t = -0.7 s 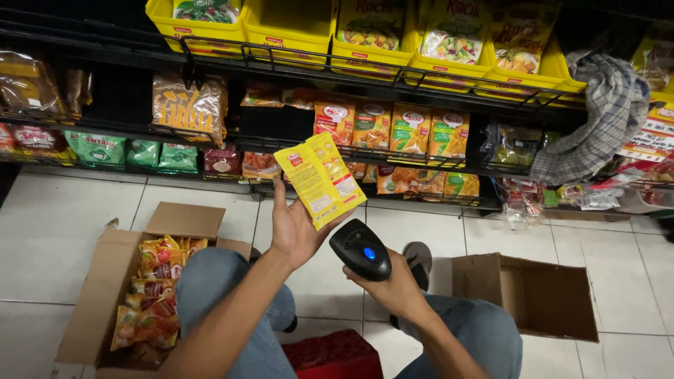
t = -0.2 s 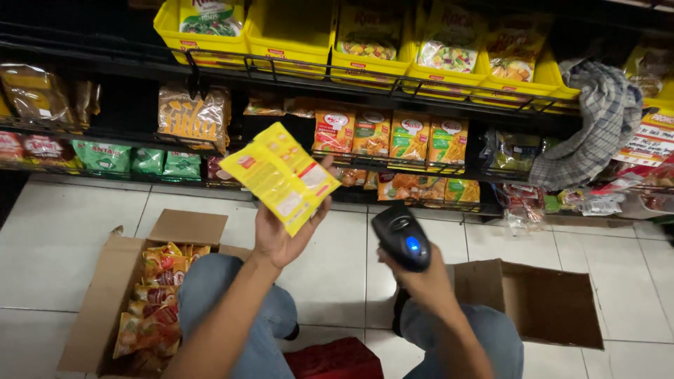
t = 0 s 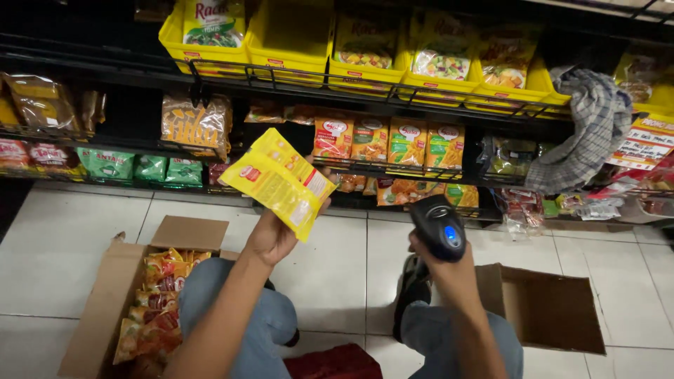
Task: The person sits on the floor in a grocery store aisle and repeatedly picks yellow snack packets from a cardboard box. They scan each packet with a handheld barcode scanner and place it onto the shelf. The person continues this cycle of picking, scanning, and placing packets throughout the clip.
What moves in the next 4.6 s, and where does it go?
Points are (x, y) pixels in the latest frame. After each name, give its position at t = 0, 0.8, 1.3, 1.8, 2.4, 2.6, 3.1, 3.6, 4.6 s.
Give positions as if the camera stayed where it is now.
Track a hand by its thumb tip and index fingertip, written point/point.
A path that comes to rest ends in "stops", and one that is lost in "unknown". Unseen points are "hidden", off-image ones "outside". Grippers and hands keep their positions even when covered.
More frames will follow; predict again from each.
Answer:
yellow and orange Sasa packet: (279, 183) (311, 145) (334, 135) stops
black handheld barcode scanner: (438, 228) (471, 228) (469, 231) (463, 229) (454, 222) (454, 222) (456, 222) (450, 221) (446, 220)
left hand: (280, 190)/(306, 159) (312, 149)/(309, 143) (332, 135)/(327, 125) (331, 154)/(317, 119) (331, 147)/(314, 123) (330, 147)/(314, 126) (332, 153)/(320, 128) (335, 151)/(319, 132) (334, 135)/(310, 120)
right hand: (412, 242)/(416, 238) (442, 238)/(446, 234) (442, 242)/(445, 235) (436, 241)/(437, 239) (428, 235)/(431, 234) (428, 233)/(430, 232) (430, 233)/(433, 231) (425, 232)/(428, 232) (422, 232)/(426, 232)

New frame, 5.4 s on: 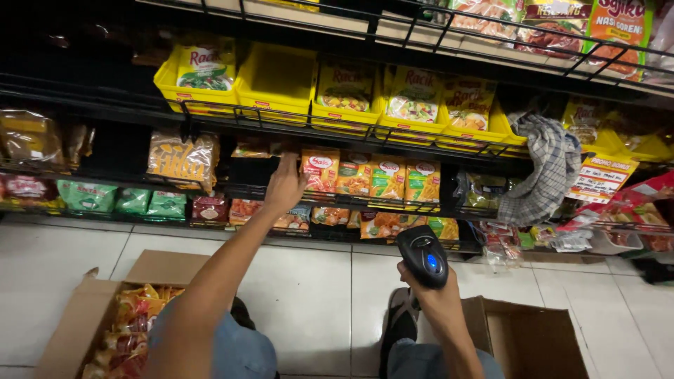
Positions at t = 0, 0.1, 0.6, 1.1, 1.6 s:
black handheld barcode scanner: (422, 257) (423, 256) (410, 259) (378, 267) (371, 266)
left hand: (306, 173)/(292, 156) (296, 179)/(280, 156) (128, 307)/(131, 301) outside/(116, 375) (134, 375)/(128, 366)
right hand: (401, 269)/(405, 270) (400, 269)/(405, 272) (387, 274)/(394, 263) (359, 283)/(367, 264) (355, 282)/(360, 272)

